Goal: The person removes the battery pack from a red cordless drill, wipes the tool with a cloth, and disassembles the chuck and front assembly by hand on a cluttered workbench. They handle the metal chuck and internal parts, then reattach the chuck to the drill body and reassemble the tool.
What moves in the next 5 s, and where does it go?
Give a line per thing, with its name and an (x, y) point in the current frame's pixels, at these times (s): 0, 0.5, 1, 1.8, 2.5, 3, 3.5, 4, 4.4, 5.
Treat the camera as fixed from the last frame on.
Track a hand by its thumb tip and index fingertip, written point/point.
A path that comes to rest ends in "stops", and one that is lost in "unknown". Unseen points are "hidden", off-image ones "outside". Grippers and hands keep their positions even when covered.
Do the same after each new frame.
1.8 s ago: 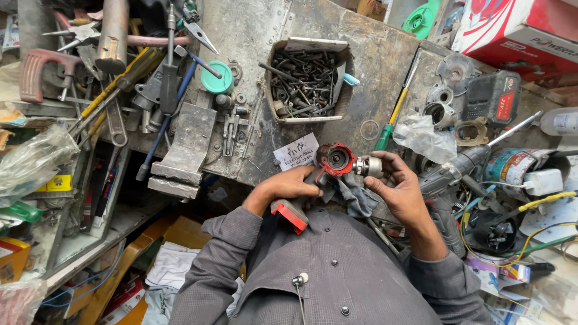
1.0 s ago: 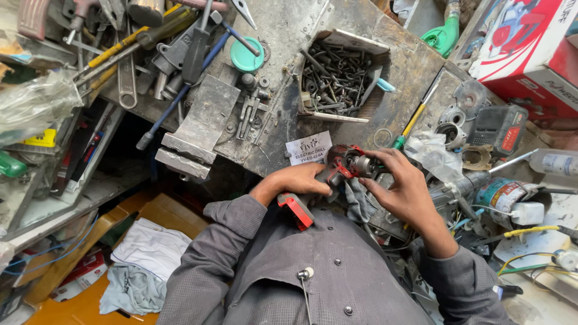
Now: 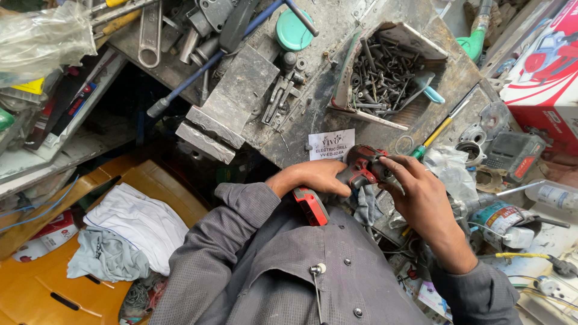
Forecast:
red and grey cordless drill: (341, 181) (344, 181) (345, 182) (348, 184) (359, 198) (372, 197) (363, 193) (372, 204) (372, 206) (360, 199)
cylindrical metal chuck assembly: (383, 170) (380, 169) (379, 167) (382, 171) (402, 219) (416, 223) (410, 209) (421, 239) (424, 241) (409, 217)
left hand: (345, 193)/(340, 184) (346, 195)/(340, 184) (346, 197)/(341, 186) (347, 201)/(345, 186) (346, 228)/(363, 194) (387, 224)/(394, 168) (385, 206)/(384, 161) (392, 242)/(385, 162) (398, 244)/(385, 163) (386, 217)/(373, 151)
right hand: (381, 186)/(383, 159) (379, 186)/(383, 158) (380, 186)/(385, 160) (378, 190)/(396, 162) (387, 233)/(400, 172) (380, 232)/(399, 176) (379, 214)/(392, 168) (385, 244)/(404, 177) (384, 246)/(403, 178) (378, 228)/(391, 166)

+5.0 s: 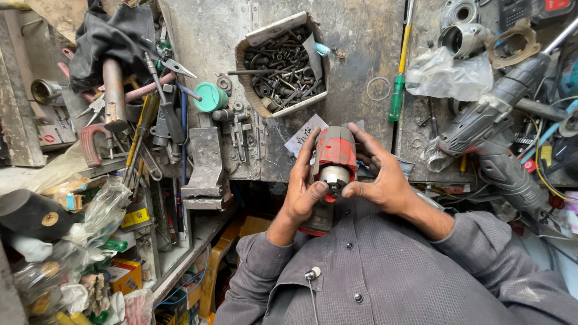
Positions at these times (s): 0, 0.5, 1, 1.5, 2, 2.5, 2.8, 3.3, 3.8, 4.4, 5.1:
red and grey cordless drill: (331, 176) (332, 156) (342, 144) (346, 144) (344, 145) (342, 143) (342, 143) (348, 140) stops
cylindrical metal chuck assembly: (334, 178) (341, 127) (347, 110) (354, 116) stops
thin metal ring washer: (378, 88) (378, 88) (378, 88) (378, 88) (378, 88) (378, 88) (378, 88) (382, 92) (364, 145) (355, 144) (348, 148)
left hand: (323, 188)/(316, 130) (330, 123)/(339, 107) (339, 117)/(349, 97) (345, 121)/(334, 97) (333, 112)/(334, 98) (332, 110)/(335, 99) (328, 117)/(329, 106) (322, 142)/(315, 129) (354, 153)/(358, 150) (337, 149)/(344, 145) (336, 150)/(336, 142)
right hand: (346, 195)/(353, 126) (356, 125)/(357, 108) (369, 105)/(359, 94) (370, 119)/(365, 101) (371, 118)/(366, 103) (382, 105)/(382, 93) (384, 105)/(381, 99) (380, 105)/(384, 100) (368, 164)/(365, 151) (382, 143)/(378, 138) (393, 122)/(389, 125)

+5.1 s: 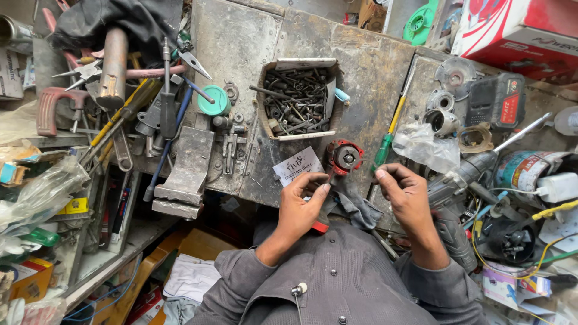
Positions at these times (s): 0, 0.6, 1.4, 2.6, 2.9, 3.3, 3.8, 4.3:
thin metal ring washer: (339, 187) (347, 160) (349, 160) (349, 158) (349, 159) (350, 159) (344, 179) (334, 182)
left hand: (328, 186)/(328, 178) (325, 179)/(326, 165) (330, 179)/(335, 157) (333, 180)/(336, 157) (334, 180)/(337, 158) (335, 180)/(340, 157) (333, 181)/(332, 178) (325, 183)/(324, 184)
right hand: (379, 174)/(374, 175) (365, 156)/(367, 155) (366, 155)/(367, 155) (365, 161)/(364, 153) (364, 160)/(364, 152) (363, 161)/(362, 154) (358, 178)/(358, 165) (355, 173)/(347, 142)

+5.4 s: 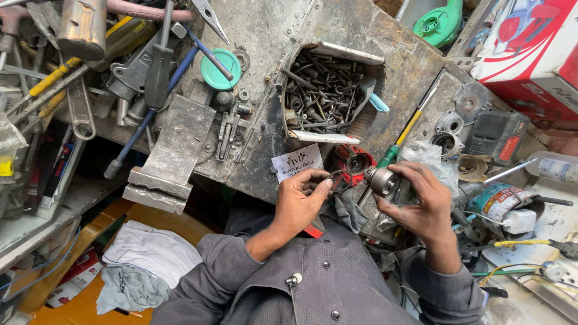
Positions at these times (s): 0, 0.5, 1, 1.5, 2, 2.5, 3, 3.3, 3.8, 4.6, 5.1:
cylindrical metal chuck assembly: (382, 181) (395, 187) (396, 198) (394, 202) (390, 203) (390, 204) (387, 204) (385, 206) stops
thin metal ring washer: (340, 181) (361, 165) (362, 165) (364, 165) (363, 165) (364, 165) (363, 164) stops
left hand: (329, 182)/(332, 179) (355, 166)/(354, 158) (357, 170)/(356, 166) (360, 170)/(356, 167) (358, 168)/(358, 163) (360, 167)/(362, 160) (353, 183)/(354, 164) (364, 196)/(360, 169) (366, 194)/(359, 170) (366, 192)/(364, 169) (362, 195)/(358, 170)
right hand: (379, 195)/(393, 167) (389, 200)/(409, 174) (390, 212)/(413, 186) (389, 217)/(411, 191) (384, 219)/(406, 192) (385, 221)/(406, 194) (382, 220)/(402, 193) (380, 222)/(401, 194) (377, 221)/(398, 194) stops

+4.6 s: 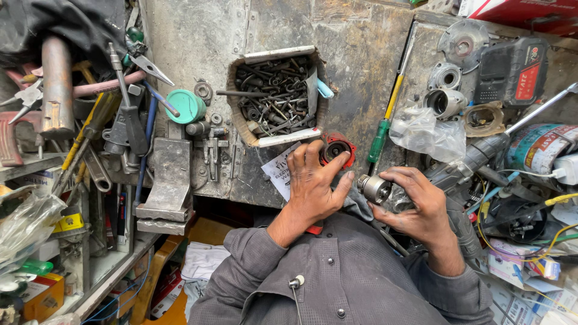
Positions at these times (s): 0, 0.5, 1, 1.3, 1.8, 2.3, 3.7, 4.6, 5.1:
cylindrical metal chuck assembly: (376, 189) (375, 189) (374, 188) (373, 188) (373, 188) (374, 187) (384, 185) (373, 175) (340, 157)
left hand: (352, 178)/(345, 156) (347, 182)/(337, 158) (344, 180)/(330, 153) (347, 178)/(334, 150) (348, 177)/(334, 149) (347, 176)/(334, 149) (356, 150)/(339, 140) (343, 179)/(315, 136) (337, 177)/(317, 135)
right hand: (374, 206)/(386, 174) (374, 204)/(385, 173) (373, 205)/(383, 173) (372, 205)/(384, 173) (371, 205)/(383, 173) (373, 204)/(384, 173) (379, 202)/(395, 174) (370, 191)/(384, 161) (346, 173)/(341, 141)

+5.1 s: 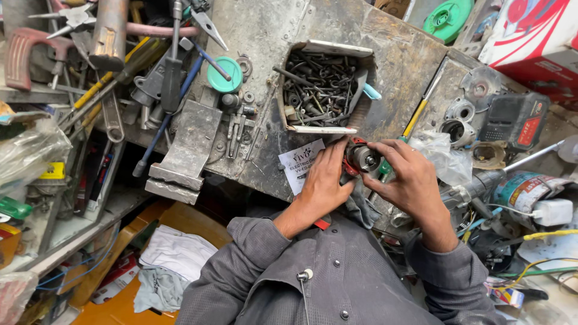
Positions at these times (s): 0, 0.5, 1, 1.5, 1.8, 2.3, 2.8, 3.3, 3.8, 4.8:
cylindrical metal chuck assembly: (366, 159) (369, 158) (369, 159) (371, 159) (369, 159) (369, 158) (365, 158) (363, 158) (357, 154) (353, 147)
right hand: (366, 176)/(371, 144) (369, 175)/(368, 144) (368, 176)/(365, 145) (368, 175)/(365, 144) (366, 174)/(363, 144) (368, 172)/(359, 147) (383, 175)/(358, 151) (386, 173)/(366, 157) (359, 166)/(373, 165) (478, 141)/(474, 143)

